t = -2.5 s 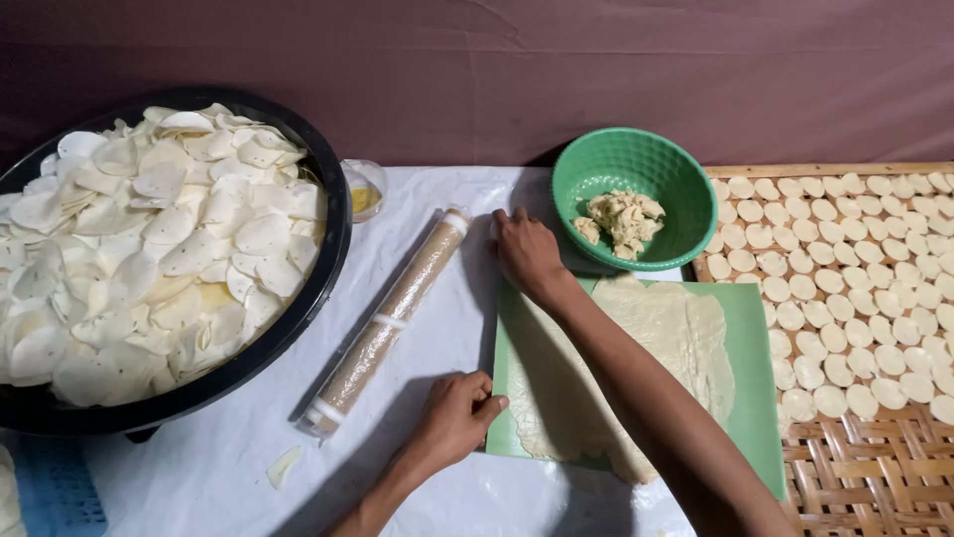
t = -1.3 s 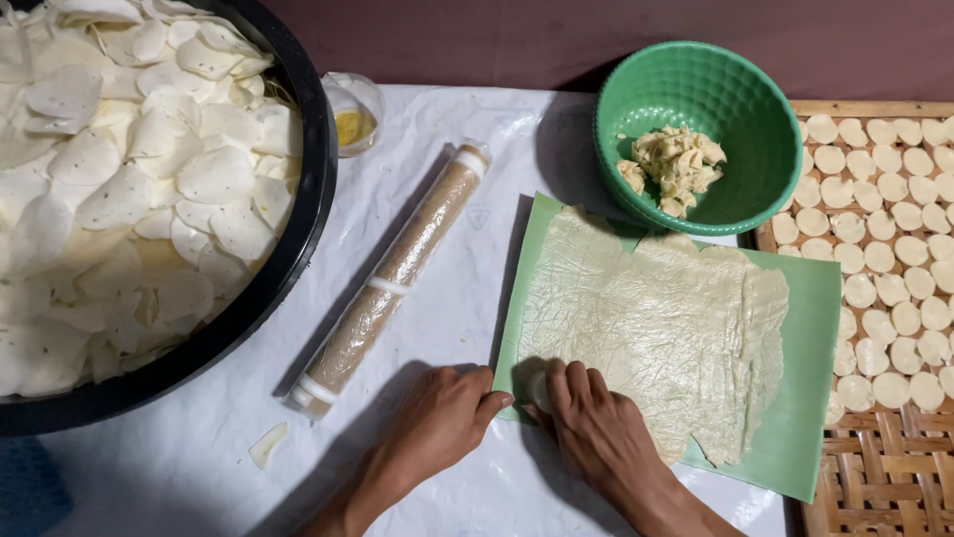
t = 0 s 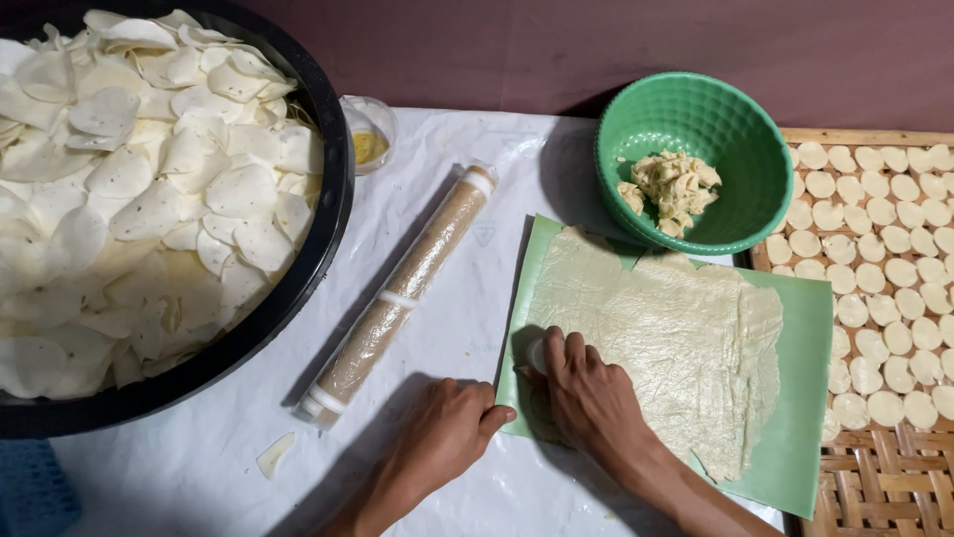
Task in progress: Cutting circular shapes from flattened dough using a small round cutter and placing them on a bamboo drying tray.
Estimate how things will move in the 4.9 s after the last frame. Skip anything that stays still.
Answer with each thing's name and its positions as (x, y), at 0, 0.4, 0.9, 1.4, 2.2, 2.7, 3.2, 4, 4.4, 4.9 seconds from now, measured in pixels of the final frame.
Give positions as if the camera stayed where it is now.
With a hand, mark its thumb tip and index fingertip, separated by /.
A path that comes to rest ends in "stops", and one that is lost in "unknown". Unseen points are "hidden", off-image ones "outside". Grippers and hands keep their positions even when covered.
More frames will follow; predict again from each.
small round white cutter: (543, 355) (546, 362) (543, 337) (536, 342) (542, 295) (543, 299) (571, 267) (567, 268) (590, 411) (574, 425)
left hand: (511, 414)/(482, 425) (514, 428)/(480, 437) (505, 393)/(483, 412) (506, 396)/(485, 412) (505, 394)/(484, 410) (506, 397)/(486, 411) (508, 399)/(486, 413) (509, 402)/(490, 412) (499, 372)/(481, 392) (497, 374)/(481, 393)
right hand: (538, 377)/(558, 337) (540, 367)/(567, 342) (542, 356)/(561, 328) (521, 356)/(547, 325) (527, 306)/(555, 288) (529, 308)/(556, 289) (563, 276)/(586, 253) (557, 271)/(583, 260) (577, 430)/(604, 395) (579, 443)/(592, 399)

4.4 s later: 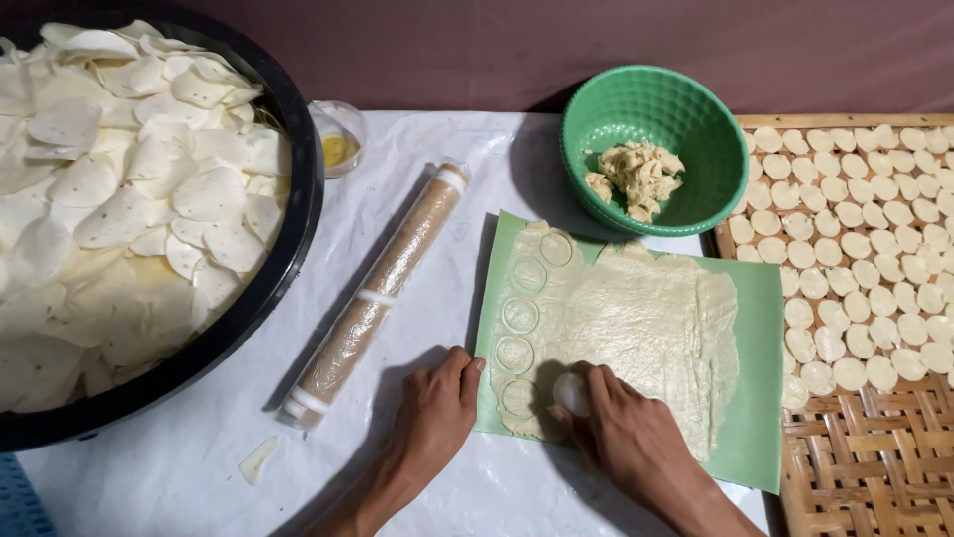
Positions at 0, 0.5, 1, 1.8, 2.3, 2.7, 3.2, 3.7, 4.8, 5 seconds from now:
small round white cutter: (571, 392) (557, 408) (561, 405) (551, 361) (551, 358) (553, 357) (583, 324) (559, 314) (575, 287) (561, 293)
right hand: (559, 411)/(583, 376) (563, 425)/(573, 382) (555, 420)/(573, 376) (542, 380)/(564, 345) (541, 374)/(563, 344) (539, 369)/(564, 333) (573, 334)/(595, 304) (567, 328)/(579, 296) (567, 301)/(580, 270) (555, 306)/(571, 282)

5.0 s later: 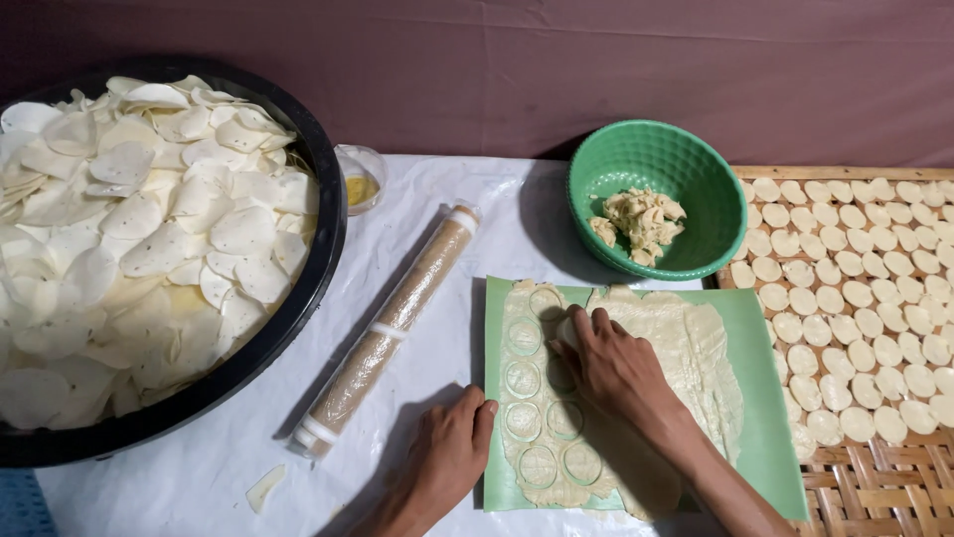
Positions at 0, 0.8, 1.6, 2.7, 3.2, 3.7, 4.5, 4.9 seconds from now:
small round white cutter: (568, 331) (575, 334) (606, 457) (592, 411) (594, 411) (604, 389) (595, 372) (611, 364)
right hand: (563, 344)/(579, 321) (570, 339)/(587, 322) (604, 475)/(618, 432) (582, 430)/(595, 396) (592, 433)/(598, 397) (595, 402)/(605, 371) (580, 386)/(601, 365) (602, 371)/(616, 348)

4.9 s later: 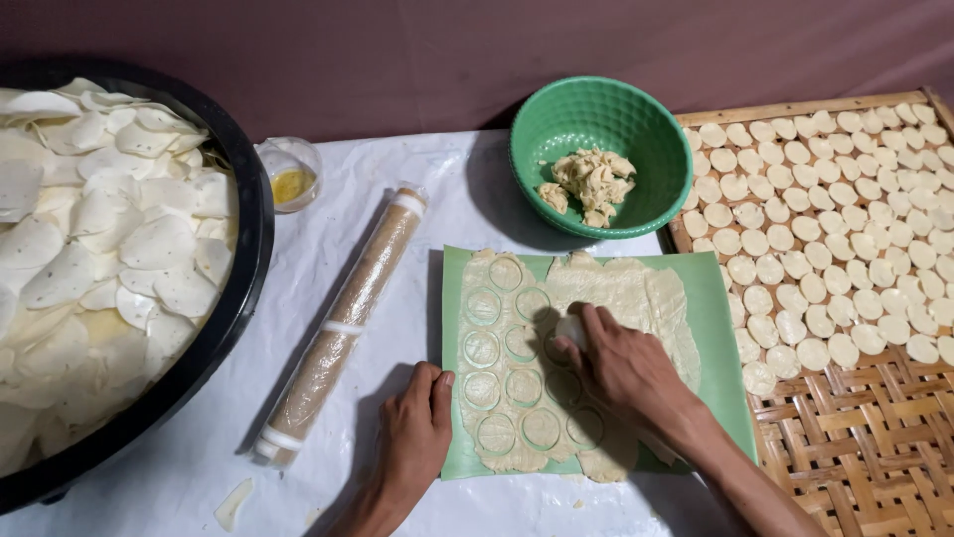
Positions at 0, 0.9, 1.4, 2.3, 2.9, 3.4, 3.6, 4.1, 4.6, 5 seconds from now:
small round white cutter: (572, 331) (567, 305) (598, 311) (609, 410) (610, 386) (580, 360) (583, 366) (584, 365) (579, 321) (579, 322)
green mat with flattened dough: (590, 359) (591, 359) (589, 362) (572, 350) stops
left hand: (448, 376)/(441, 388) (448, 375)/(441, 388) (443, 374)/(440, 387) (431, 369)/(424, 382) (429, 369)/(423, 380) (431, 370)/(426, 381) (431, 373)/(424, 386) (431, 370)/(426, 382) (439, 375)/(427, 397) (431, 372)/(425, 390)
right hand: (564, 340)/(577, 314) (559, 316)/(577, 287) (591, 320)/(607, 293) (603, 427)/(613, 382) (602, 396)/(618, 363) (573, 372)/(594, 353) (573, 384)/(583, 342) (583, 380)/(593, 348) (573, 337)/(578, 301) (571, 339)/(582, 314)

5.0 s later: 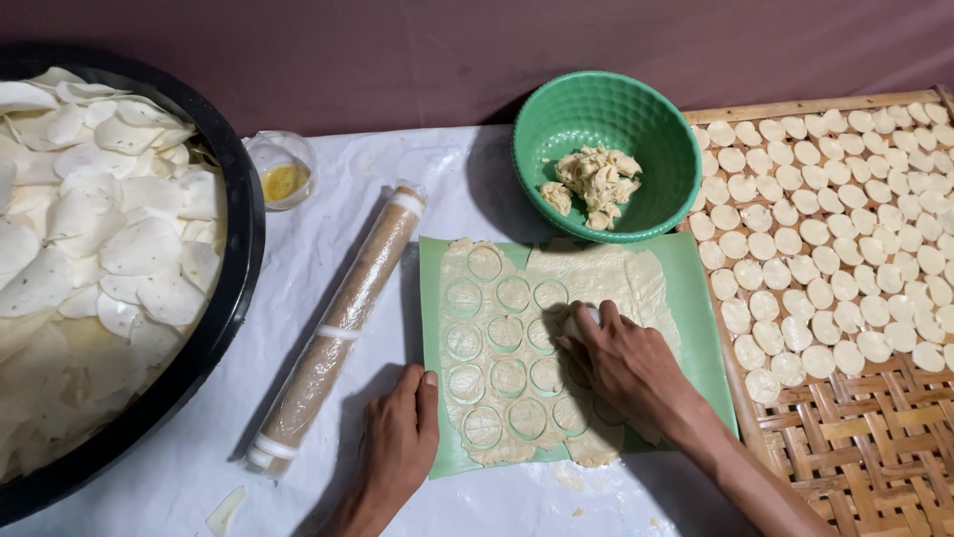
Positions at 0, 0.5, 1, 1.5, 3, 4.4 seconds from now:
small round white cutter: (581, 324) (589, 329) (589, 299) (576, 310) (560, 287) (626, 426)
green mat with flattened dough: (571, 346) (568, 355) (560, 374) (556, 370) (559, 380) (539, 365)
left hand: (431, 377)/(425, 394) (426, 379)/(418, 397) (411, 370)/(408, 379) (410, 371)/(406, 379) (408, 372)/(405, 382) (394, 361)/(395, 372)
right hand: (574, 341)/(584, 316) (584, 334)/(591, 314) (579, 312)/(607, 288) (570, 321)/(591, 306) (550, 301)/(563, 269) (621, 443)/(635, 407)

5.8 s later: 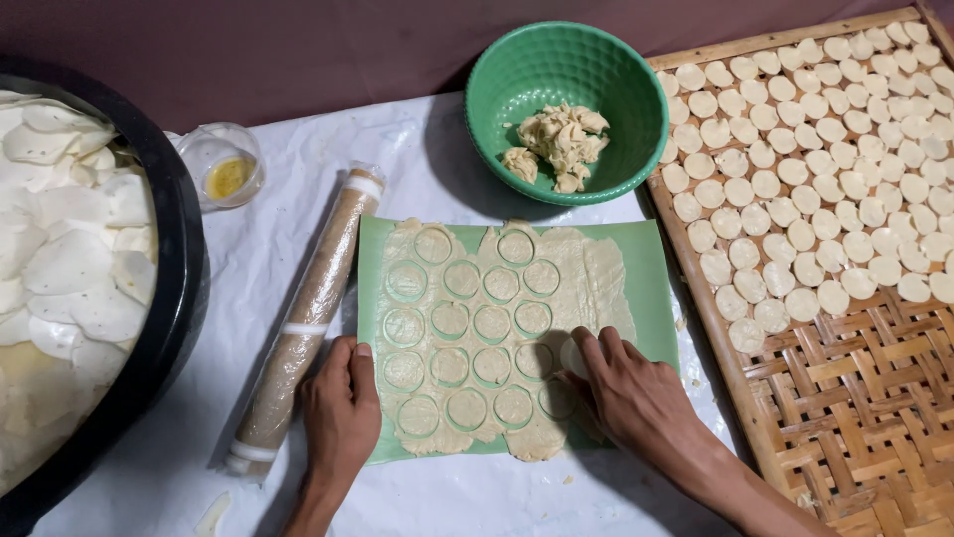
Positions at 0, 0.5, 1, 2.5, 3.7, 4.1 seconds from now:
small round white cutter: (575, 355) (573, 357) (573, 360) (579, 277) (570, 253) (556, 242)
right hand: (569, 373)/(580, 335) (559, 375)/(576, 335) (561, 374)/(585, 354) (568, 288)/(589, 259) (568, 265)/(578, 233) (550, 251)/(571, 231)

